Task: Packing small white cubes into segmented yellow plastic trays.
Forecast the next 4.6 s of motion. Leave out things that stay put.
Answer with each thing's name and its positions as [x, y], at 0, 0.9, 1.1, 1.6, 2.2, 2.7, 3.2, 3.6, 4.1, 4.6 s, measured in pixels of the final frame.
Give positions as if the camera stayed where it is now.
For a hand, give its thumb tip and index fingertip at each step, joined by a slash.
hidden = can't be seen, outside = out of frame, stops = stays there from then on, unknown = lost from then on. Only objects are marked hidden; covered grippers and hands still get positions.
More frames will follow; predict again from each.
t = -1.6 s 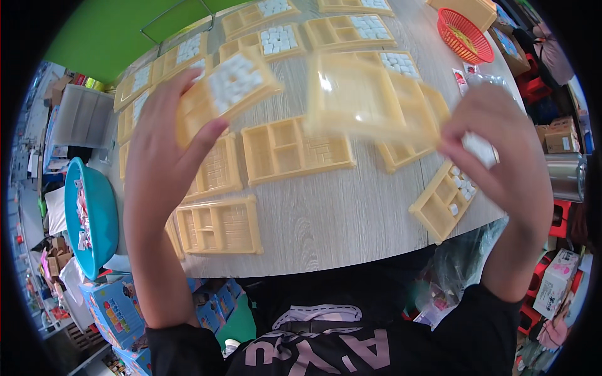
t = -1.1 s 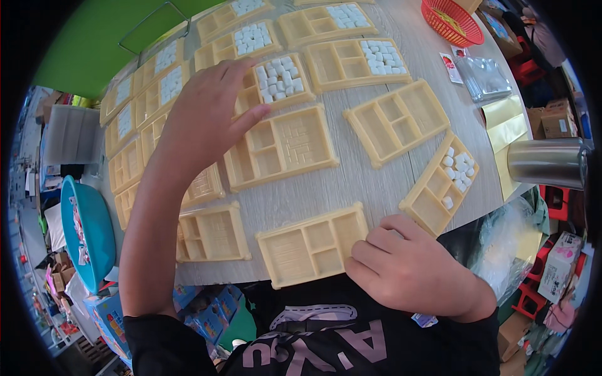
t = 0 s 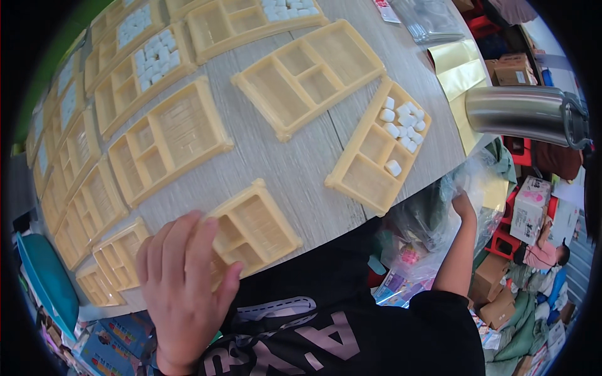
clear plastic bag: [451, 197] [449, 208] [449, 206] [448, 200] [449, 203] [451, 200] [451, 203] [450, 201] [450, 201] [449, 213]
left hand: [234, 264]/[206, 222] [233, 256]/[205, 213] [233, 263]/[196, 219] [239, 268]/[198, 222] [229, 258]/[193, 218] [224, 255]/[190, 218] [228, 254]/[195, 216] [223, 254]/[193, 216] stops
right hand: [452, 194]/[452, 189] [443, 192]/[441, 190] [443, 188]/[442, 185] [440, 173]/[442, 169] [447, 179]/[452, 173] [440, 172]/[447, 165] [453, 199]/[458, 197] [449, 201]/[456, 202] [452, 203]/[456, 200] [461, 204]/[458, 205]

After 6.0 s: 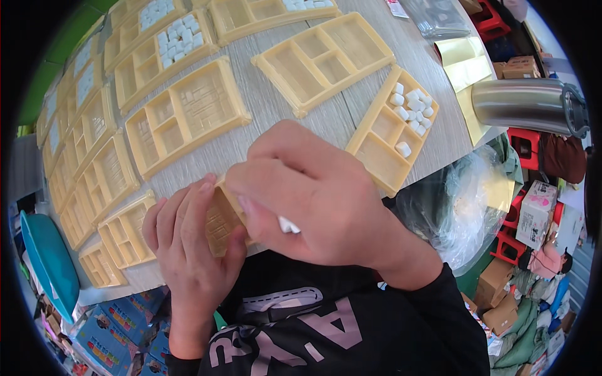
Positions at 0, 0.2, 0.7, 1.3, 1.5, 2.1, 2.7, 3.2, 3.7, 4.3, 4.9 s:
yellow segmented plastic tray: [233, 207] [240, 207] [238, 202] [241, 190] [241, 190] [241, 190] [241, 190] [264, 189] [257, 187] [255, 193] [255, 193]
handful of small white cubes: [290, 224] [285, 200] [291, 186] hidden hidden hidden hidden [228, 207] [228, 207] [224, 205] [227, 209]
left hand: [233, 222]/[204, 181] [234, 222]/[207, 178] [234, 223]/[206, 180] [197, 287]/[141, 211] [195, 281]/[148, 206] [207, 242]/[157, 201] [222, 235]/[166, 196] [236, 230]/[196, 184] [233, 226]/[203, 185] [227, 235]/[228, 218] [288, 315]/[294, 309]
right hand: [249, 199]/[246, 189] [252, 188]/[242, 181] [255, 179]/[246, 171] [189, 257]/[167, 217] [191, 251]/[172, 211] [196, 239]/[184, 214] [202, 235]/[195, 202] [408, 190]/[413, 186] [404, 162]/[408, 151] [376, 205]/[383, 201] [296, 326]/[295, 311]

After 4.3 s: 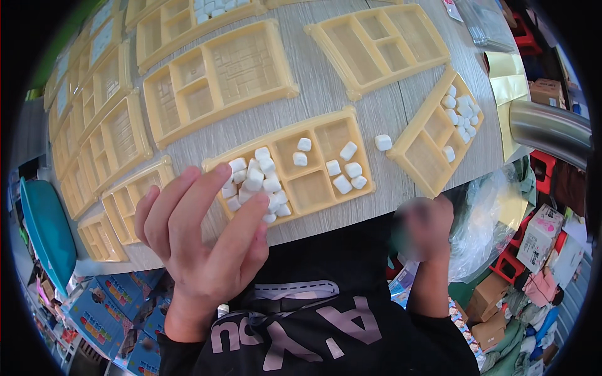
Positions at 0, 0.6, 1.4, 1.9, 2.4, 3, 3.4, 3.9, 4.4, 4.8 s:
handful of small white cubes: [255, 184] [260, 190] [260, 190] [262, 186] stops
left hand: [252, 219]/[258, 199] [308, 311]/[318, 307] [260, 265]/[248, 262] [258, 225]/[251, 211] [256, 228]/[259, 220] [259, 226]/[258, 218] [265, 230]/[257, 213] [267, 227]/[267, 208] [273, 227]/[254, 181] [272, 226]/[254, 184]
right hand: [401, 205]/[409, 201] [314, 324]/[319, 309] [311, 281]/[299, 268] [330, 227]/[296, 206] [324, 223]/[289, 205] [312, 214]/[290, 200] [298, 209]/[296, 199] [313, 200]/[306, 186] [318, 207]/[303, 187] [312, 203]/[297, 183]

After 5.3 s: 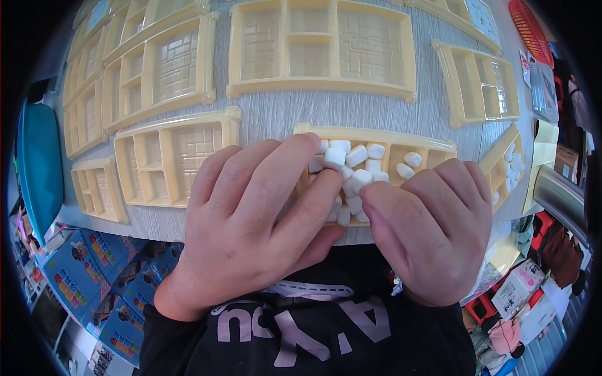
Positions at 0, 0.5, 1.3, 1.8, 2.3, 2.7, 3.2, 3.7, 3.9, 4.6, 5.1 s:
left hand: [319, 222]/[326, 176] [324, 219]/[322, 174] [338, 223]/[331, 169] [316, 200]/[319, 141] [321, 197]/[329, 155] [320, 200]/[330, 171] [314, 191]/[316, 159] [292, 174]/[310, 156] [295, 179]/[321, 161] [372, 179]/[407, 154] [381, 184]/[399, 163]
right hand: [372, 205]/[377, 189] [368, 187]/[377, 170] [400, 171]/[411, 148] [391, 162]/[398, 138] [412, 178]/[422, 154] [388, 186]/[395, 159] [369, 187]/[374, 160] [452, 192]/[462, 172] [456, 195]/[466, 176] [436, 205]/[446, 165] [436, 211]/[434, 162]

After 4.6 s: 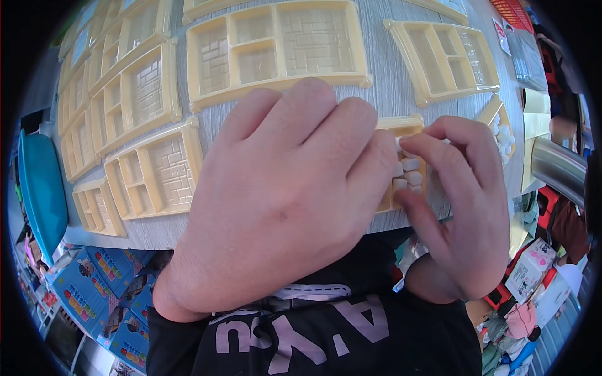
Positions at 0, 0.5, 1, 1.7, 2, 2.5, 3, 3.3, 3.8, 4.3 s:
small white cube: [437, 155] [437, 155] [437, 155] [437, 155] [437, 155] [437, 155] [437, 155] [436, 141] [438, 154] hidden
small white cube: hidden hidden hidden [437, 190] [437, 190] [437, 190] [441, 181] [439, 156] [442, 162] hidden
few small white cubes: [407, 173] [408, 178] [399, 170] [495, 142] [509, 147] [501, 129] hidden hidden hidden hidden
left hand: [340, 171]/[369, 140] [348, 175]/[364, 151] [365, 172]/[372, 153] [342, 183]/[361, 156] [332, 180]/[347, 156] [340, 184]/[349, 166] [336, 188]/[332, 160] [342, 191]/[331, 158] [329, 175]/[336, 158] [339, 178]/[335, 166]
right hand: [416, 191]/[418, 146] [418, 197]/[404, 145] [406, 182]/[401, 153] [483, 159]/[498, 136] [510, 157]/[518, 142] [489, 167]/[500, 144] [441, 196]/[450, 176] [440, 167]/[452, 142] [443, 166]/[449, 144] [511, 141]/[517, 127]

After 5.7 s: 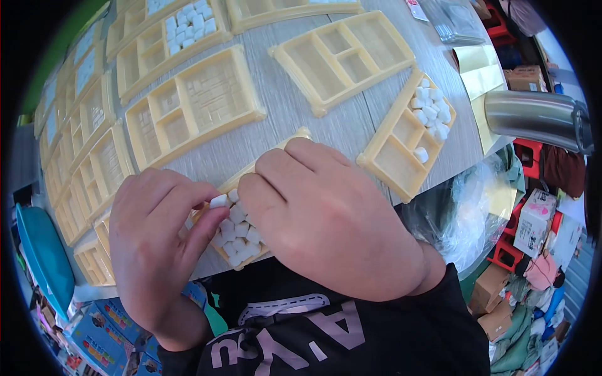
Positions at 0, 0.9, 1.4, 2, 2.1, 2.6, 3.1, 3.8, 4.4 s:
yellow segmented plastic tray: [266, 197] [266, 197] [266, 197] [266, 197] [266, 197] [265, 201] [263, 201] [281, 212] [270, 179]
handful of small white cubes: [239, 230] [239, 230] [239, 230] [239, 230] [239, 230] [239, 230] [239, 230] [247, 237] [246, 220]
small white cube: [420, 154] [420, 154] [420, 154] [420, 154] [420, 154] [437, 150] [461, 107] hidden hidden
left hand: [219, 212]/[204, 199] [337, 173]/[345, 149] [419, 114]/[416, 110] [307, 172]/[308, 134] [281, 183]/[279, 146] [224, 221]/[211, 195] [203, 229]/[187, 202] [270, 265]/[241, 200] [285, 251]/[196, 170]
right hand: [275, 213]/[276, 204] [468, 123]/[468, 108] [423, 159]/[429, 145] [421, 155]/[430, 147] [420, 151]/[427, 138] [435, 155]/[439, 139] [457, 108]/[458, 83] [456, 134]/[458, 107] [319, 235]/[305, 177]

